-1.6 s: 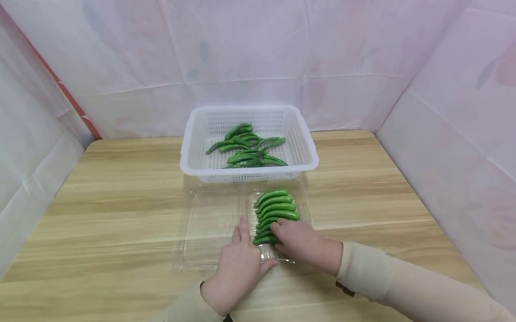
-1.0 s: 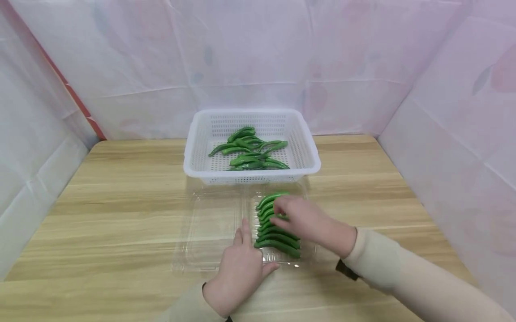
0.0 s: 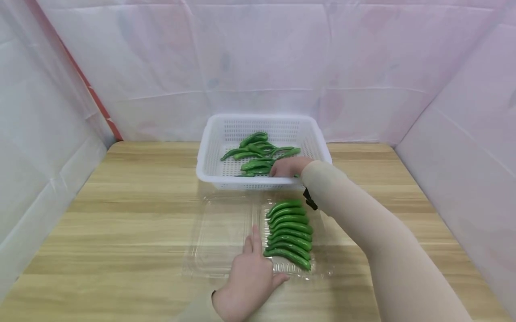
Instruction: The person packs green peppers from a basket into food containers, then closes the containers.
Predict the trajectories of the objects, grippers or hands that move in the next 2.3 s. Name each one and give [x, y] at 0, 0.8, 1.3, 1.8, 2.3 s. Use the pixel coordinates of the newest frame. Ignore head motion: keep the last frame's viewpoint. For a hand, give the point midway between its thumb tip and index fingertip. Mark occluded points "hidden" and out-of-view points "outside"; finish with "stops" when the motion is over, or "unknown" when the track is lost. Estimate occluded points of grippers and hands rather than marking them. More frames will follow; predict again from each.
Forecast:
left hand: [281, 284] [281, 283] [283, 285] [287, 255] unknown
right hand: [278, 180] [290, 174] [289, 176] [312, 202] unknown

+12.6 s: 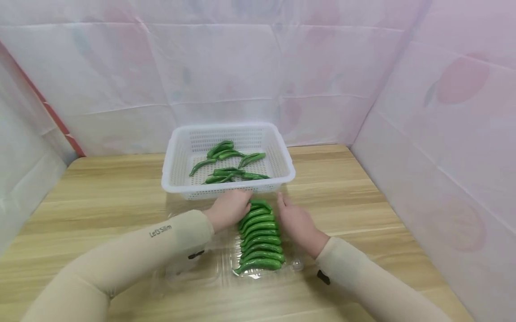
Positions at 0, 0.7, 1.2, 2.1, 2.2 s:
right hand: [290, 205] [281, 203] [275, 184] [274, 185] unknown

